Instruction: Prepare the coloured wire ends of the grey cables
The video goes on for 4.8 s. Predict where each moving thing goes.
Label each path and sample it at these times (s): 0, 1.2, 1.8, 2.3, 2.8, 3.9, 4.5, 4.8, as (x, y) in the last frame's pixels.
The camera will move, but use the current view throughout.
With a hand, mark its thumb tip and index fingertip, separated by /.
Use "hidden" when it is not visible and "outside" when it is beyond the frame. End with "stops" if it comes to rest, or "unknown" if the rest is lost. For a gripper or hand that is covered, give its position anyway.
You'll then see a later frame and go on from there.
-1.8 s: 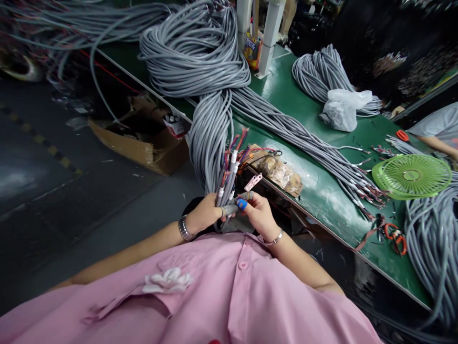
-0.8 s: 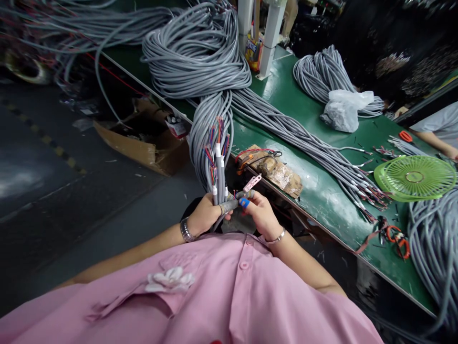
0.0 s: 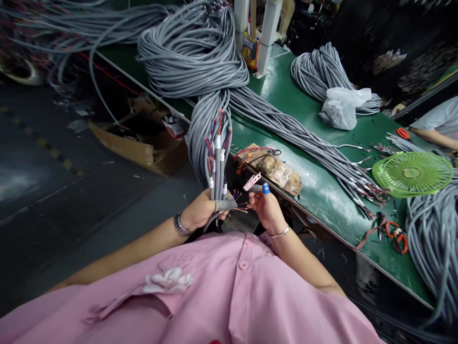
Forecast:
bunch of grey cables with coloured wire ends: (218, 174) (233, 169) (225, 169) (224, 169) (223, 171) (214, 172) (207, 169) (208, 170)
left hand: (236, 204)/(231, 206) (242, 199)/(238, 201) (241, 199)/(240, 199) (244, 197)/(238, 200) (242, 203)/(236, 204) (238, 201)/(233, 206) (238, 193)/(235, 199) (240, 194)/(236, 200)
right hand: (265, 184)/(251, 190) (263, 174)/(250, 182) (259, 177)/(252, 182) (262, 175)/(250, 182) (266, 175)/(251, 181) (269, 175)/(250, 181) (262, 178)/(255, 185) (262, 174)/(250, 178)

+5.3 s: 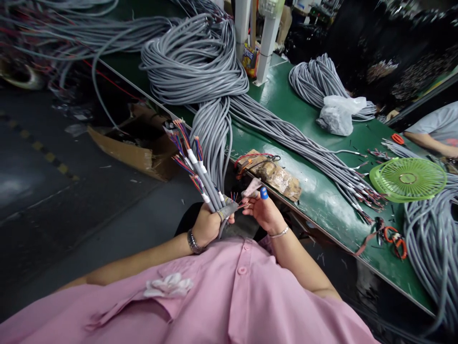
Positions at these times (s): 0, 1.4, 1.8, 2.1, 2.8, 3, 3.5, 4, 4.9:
bunch of grey cables with coloured wire ends: (206, 183) (222, 175) (222, 176) (213, 181) (208, 180) (206, 179) (216, 175) (223, 175) (216, 175)
left hand: (235, 206)/(232, 212) (246, 204)/(239, 208) (245, 206)/(239, 210) (239, 209)/(235, 213) (235, 207)/(233, 212) (235, 207)/(233, 211) (240, 206)/(237, 209) stops
right hand: (263, 188)/(246, 195) (262, 181)/(249, 185) (266, 181)/(251, 187) (251, 211)/(247, 206) (241, 202)/(244, 205) (247, 203)/(246, 206) (259, 187)/(250, 195) (261, 181)/(249, 187) (262, 179)/(248, 185)

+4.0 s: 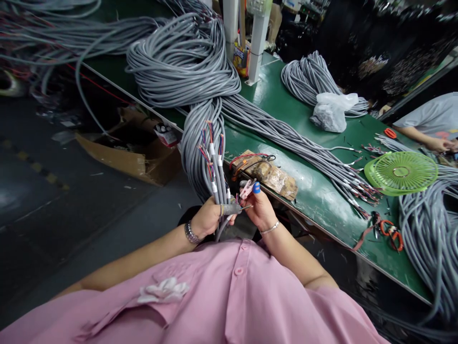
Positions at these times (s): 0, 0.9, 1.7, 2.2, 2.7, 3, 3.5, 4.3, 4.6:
bunch of grey cables with coloured wire ends: (217, 177) (210, 177) (212, 191) (214, 187) (216, 191) (204, 185) (199, 182) stops
left hand: (238, 207)/(237, 209) (238, 205)/(234, 210) (237, 217)/(232, 223) (237, 214)/(234, 219) (236, 217)/(233, 222) (231, 210)/(230, 216) (230, 208)/(228, 211) (232, 207)/(230, 213) (231, 207)/(230, 210)
right hand: (256, 182)/(244, 188) (257, 180)/(243, 186) (239, 209)/(239, 208) (244, 212)/(244, 205) (233, 208)/(238, 209) (235, 203)/(238, 206) stops

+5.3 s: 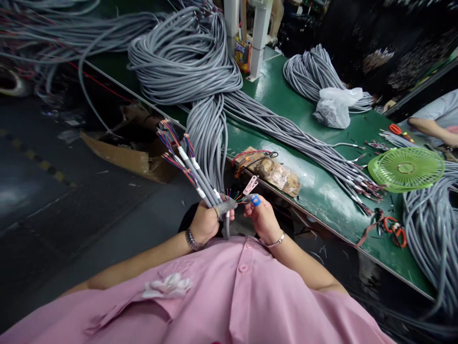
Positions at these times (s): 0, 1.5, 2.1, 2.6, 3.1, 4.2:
bunch of grey cables with coloured wire ends: (200, 179) (212, 177) (212, 176) (205, 178) (208, 176) (210, 182)
left hand: (232, 204)/(230, 204) (241, 205)/(237, 209) (241, 203)/(238, 203) (238, 204)/(235, 210) (240, 200)/(237, 202) (237, 208)/(235, 213)
right hand: (253, 197)/(248, 202) (257, 181)/(248, 184) (259, 176)/(248, 181) (260, 179)/(249, 184) (258, 179)/(248, 182) (240, 203)/(244, 204)

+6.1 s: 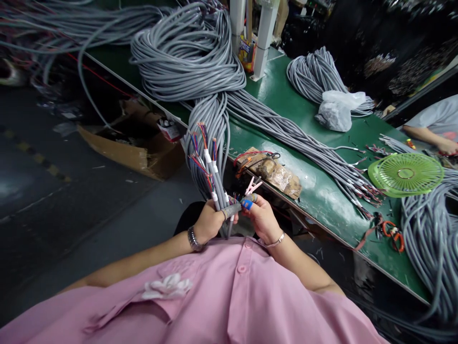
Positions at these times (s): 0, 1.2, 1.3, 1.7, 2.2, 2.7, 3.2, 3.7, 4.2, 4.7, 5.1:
bunch of grey cables with coloured wire ends: (215, 183) (215, 175) (211, 178) (221, 186) (213, 182) (219, 174) (218, 175) (204, 176) (220, 183) (210, 180) (210, 175)
right hand: (243, 203)/(247, 203) (266, 183)/(249, 191) (262, 191)/(247, 196) (244, 207)/(245, 206) (244, 205)/(246, 205) (263, 181)/(248, 187) (265, 182)/(249, 188) (255, 198)/(250, 199) (242, 202)/(244, 205) (243, 202)/(245, 203) (263, 182)/(249, 190)

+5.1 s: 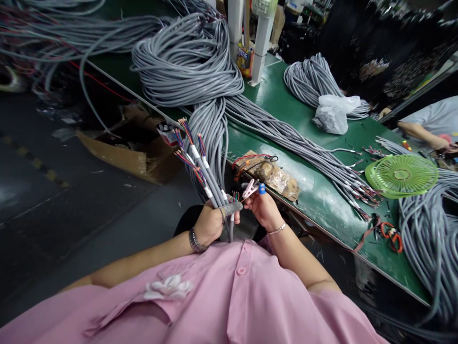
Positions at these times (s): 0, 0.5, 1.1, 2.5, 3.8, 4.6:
bunch of grey cables with coloured wire ends: (208, 179) (214, 178) (203, 182) (204, 184) (190, 188) (222, 192)
left hand: (239, 205)/(237, 208) (243, 205)/(239, 208) (237, 208)/(236, 211) (235, 208)/(235, 209) (221, 214)/(228, 207) (239, 221)/(234, 223)
right hand: (261, 185)/(248, 192) (262, 183)/(248, 186) (261, 184)/(249, 188) (252, 207)/(245, 207) (234, 221)/(240, 211) (237, 216)/(242, 213)

